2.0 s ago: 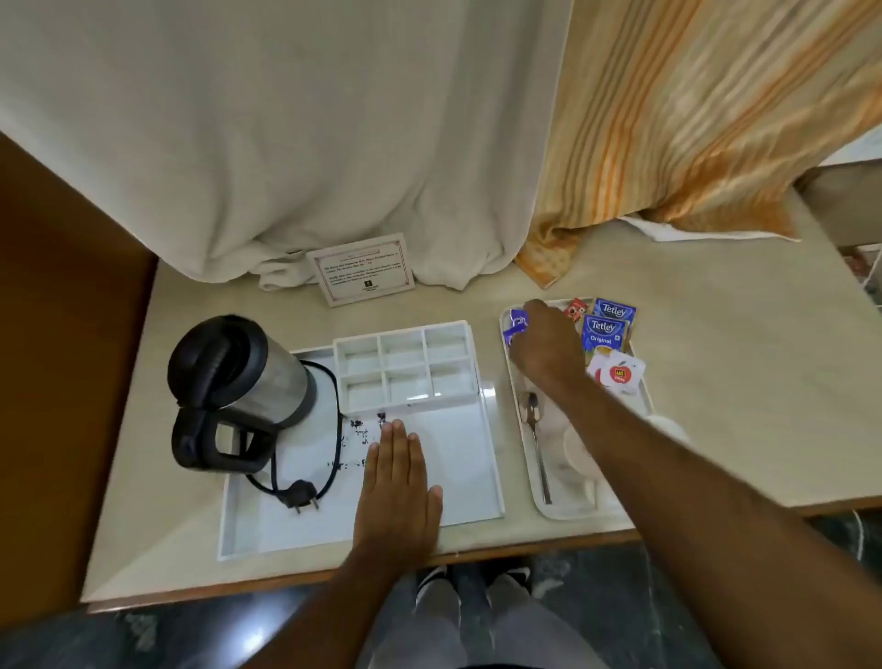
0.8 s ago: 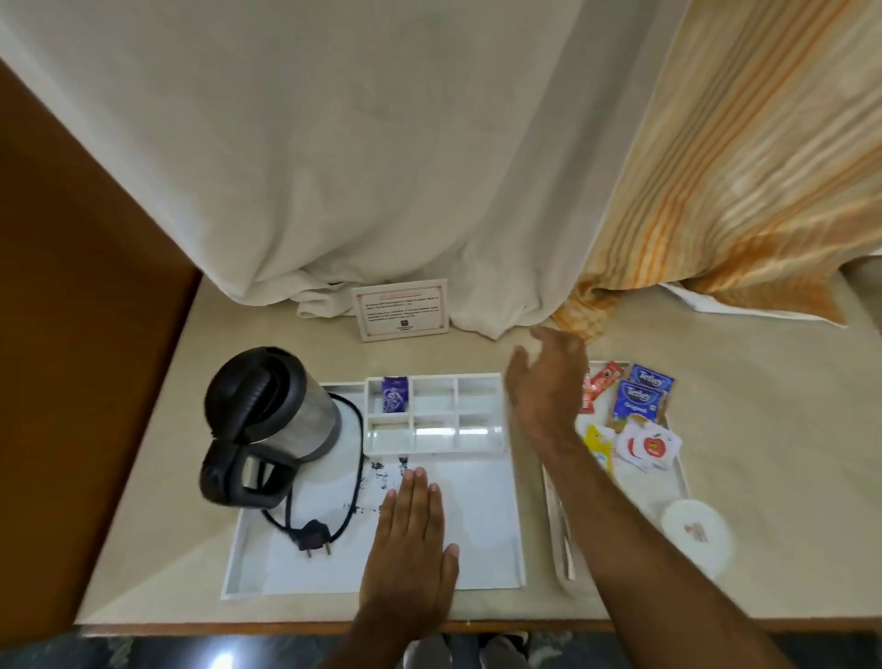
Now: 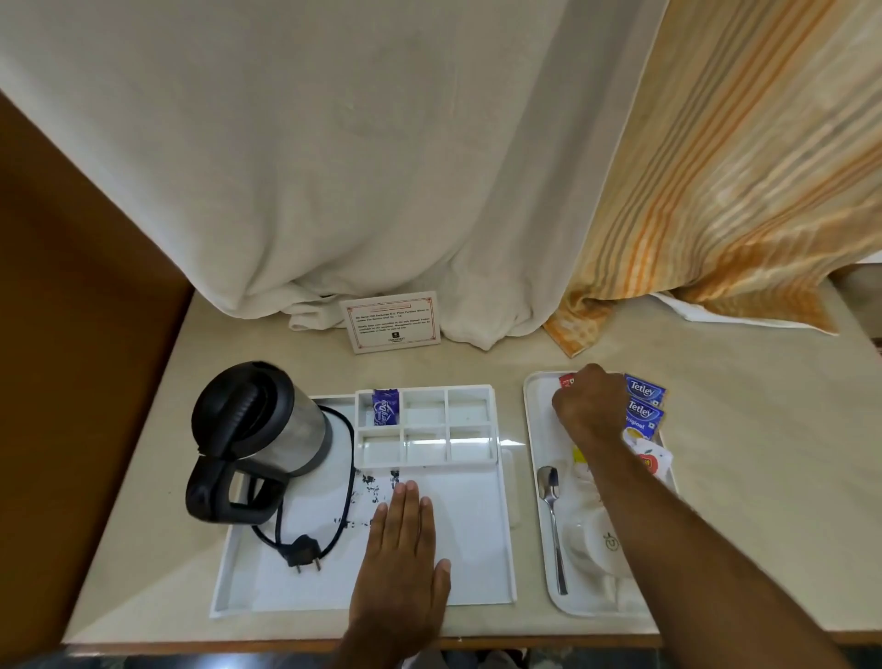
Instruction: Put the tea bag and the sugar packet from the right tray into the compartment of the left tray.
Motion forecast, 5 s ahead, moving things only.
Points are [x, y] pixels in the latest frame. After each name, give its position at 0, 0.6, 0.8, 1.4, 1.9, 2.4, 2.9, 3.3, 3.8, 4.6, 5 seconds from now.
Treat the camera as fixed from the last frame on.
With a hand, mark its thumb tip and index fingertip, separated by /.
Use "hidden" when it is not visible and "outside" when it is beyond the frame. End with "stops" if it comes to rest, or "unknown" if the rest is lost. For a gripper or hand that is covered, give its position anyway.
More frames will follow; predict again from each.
red coffee sachets: [566, 381] [541, 368] [443, 381] [434, 405] [423, 406] stops
blue Tetley tea bags: [642, 407] [642, 407] [642, 407] [642, 407] [624, 416] [607, 370] [458, 393] [455, 392] [466, 402] stops
yellow sachets: [580, 457] [580, 457] [580, 457] [580, 457] [580, 457] [580, 457] [580, 457] [580, 457] [580, 457] [410, 424] [378, 445]
right hand: [563, 393]/[580, 388] [525, 355]/[532, 354] [432, 376]/[440, 365] [425, 385]/[435, 383] [614, 396]/[626, 357] [611, 376]/[619, 362] [465, 404]/[470, 385] [463, 407]/[467, 391] [487, 398]/[502, 367] [413, 432]/[401, 425] [441, 413]/[431, 398]

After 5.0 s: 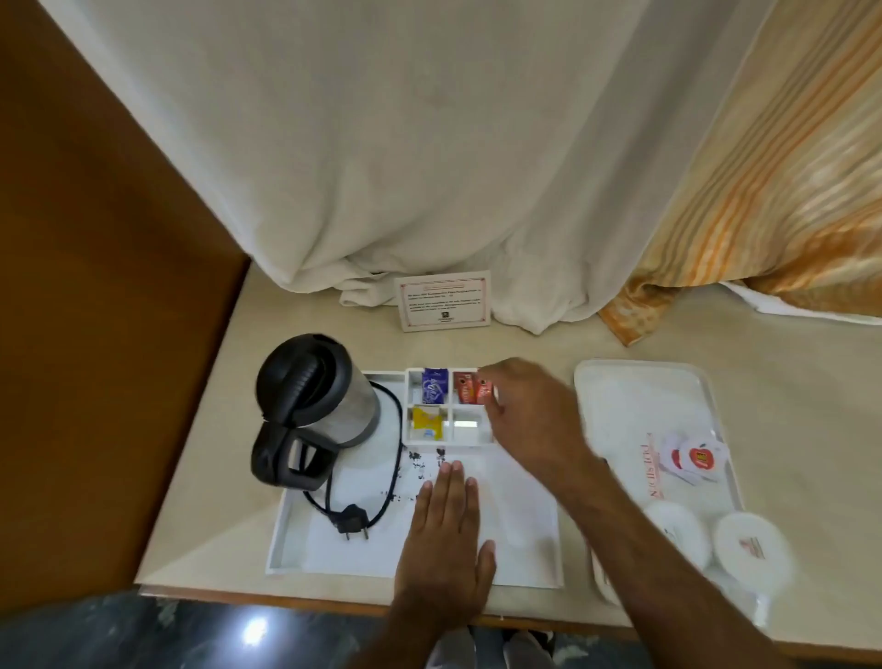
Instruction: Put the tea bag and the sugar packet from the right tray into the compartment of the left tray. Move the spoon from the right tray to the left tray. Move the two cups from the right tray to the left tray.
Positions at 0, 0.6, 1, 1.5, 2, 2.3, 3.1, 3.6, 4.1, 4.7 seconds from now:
white and red sugar packets: [695, 458] [668, 450] [538, 392] [468, 427] stops
metal spoon: [641, 545] [641, 545] [641, 545] [641, 545] [641, 545] [641, 545] [542, 517] [524, 515] [524, 515] hidden
white cup with green logo: [678, 534] [678, 534] [678, 534] [678, 534] [678, 534] [678, 534] [678, 534] [678, 534] [714, 563] [402, 525]
white cup with red logo: [750, 552] [750, 552] [750, 552] [750, 552] [750, 552] [750, 552] [750, 552] [750, 552] [740, 548] [475, 512]
left hand: [491, 545]/[469, 480] [487, 544]/[465, 481] [483, 541]/[460, 477] [489, 544]/[467, 480] [490, 542]/[466, 480] [489, 543]/[466, 479] [489, 542]/[466, 477] [490, 541]/[467, 478] [726, 590]/[679, 490] [426, 550]/[407, 488]
right hand: [491, 395]/[481, 379] [676, 475]/[670, 444] [526, 413]/[537, 401] [472, 417]/[474, 395] [483, 431]/[480, 419] [466, 413]/[475, 398] [545, 468]/[534, 460] [539, 459]/[552, 443] [702, 583]/[753, 509] [462, 541]/[483, 465]

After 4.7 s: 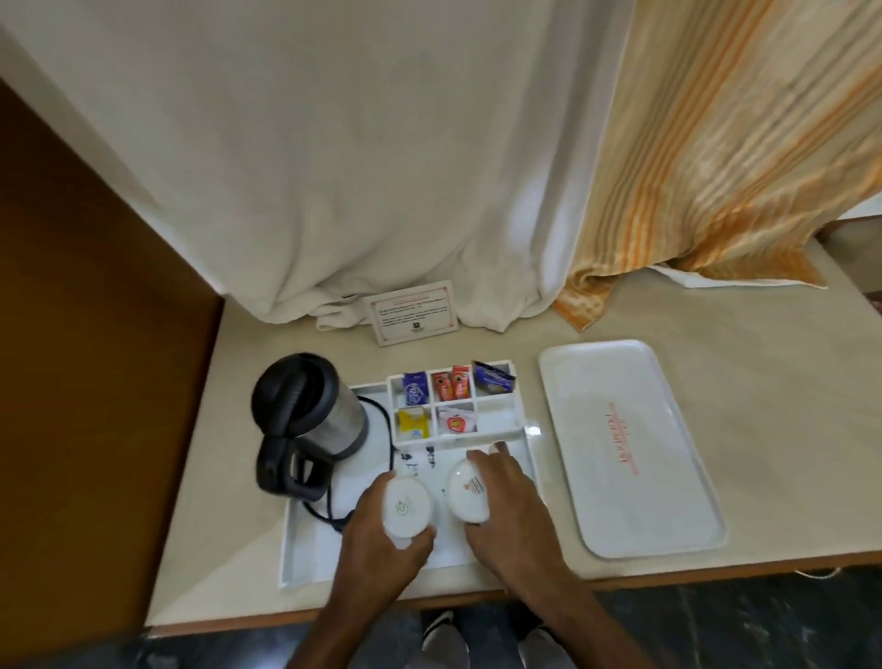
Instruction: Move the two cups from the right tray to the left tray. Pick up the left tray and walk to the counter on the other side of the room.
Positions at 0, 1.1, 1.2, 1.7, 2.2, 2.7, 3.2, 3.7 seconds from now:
purple sachet: [415, 389] [408, 391] [395, 396] [166, 596] outside outside outside outside
red coffee sachets: [452, 383] [446, 385] [434, 385] [215, 546] outside outside outside outside
blue Tetley tea bags: [493, 378] [497, 375] [486, 372] [282, 470] outside outside outside outside
yellow sachets: [412, 422] [406, 428] [395, 434] [198, 643] outside outside outside outside
white and red sugar packets: [456, 421] [454, 424] [445, 426] [259, 581] outside outside outside outside
metal spoon: hidden [522, 496] [519, 497] [402, 571] outside outside outside outside
white cup with green logo: [407, 508] [402, 514] [394, 527] outside outside outside outside outside
white cup with red logo: [470, 491] [477, 496] [473, 499] [335, 634] outside outside outside outside
white tray with compartments: [408, 470] [403, 480] [394, 489] outside outside outside outside outside
steel and black electric kettle: [310, 414] [292, 431] [270, 442] outside outside hidden outside outside
left hand: [430, 534]/[406, 481] [282, 516]/[278, 518] [264, 533]/[261, 545] outside outside outside outside outside
right hand: [462, 521]/[472, 448] [522, 446]/[529, 458] [517, 447]/[525, 458] [367, 533]/[386, 537] outside outside outside outside

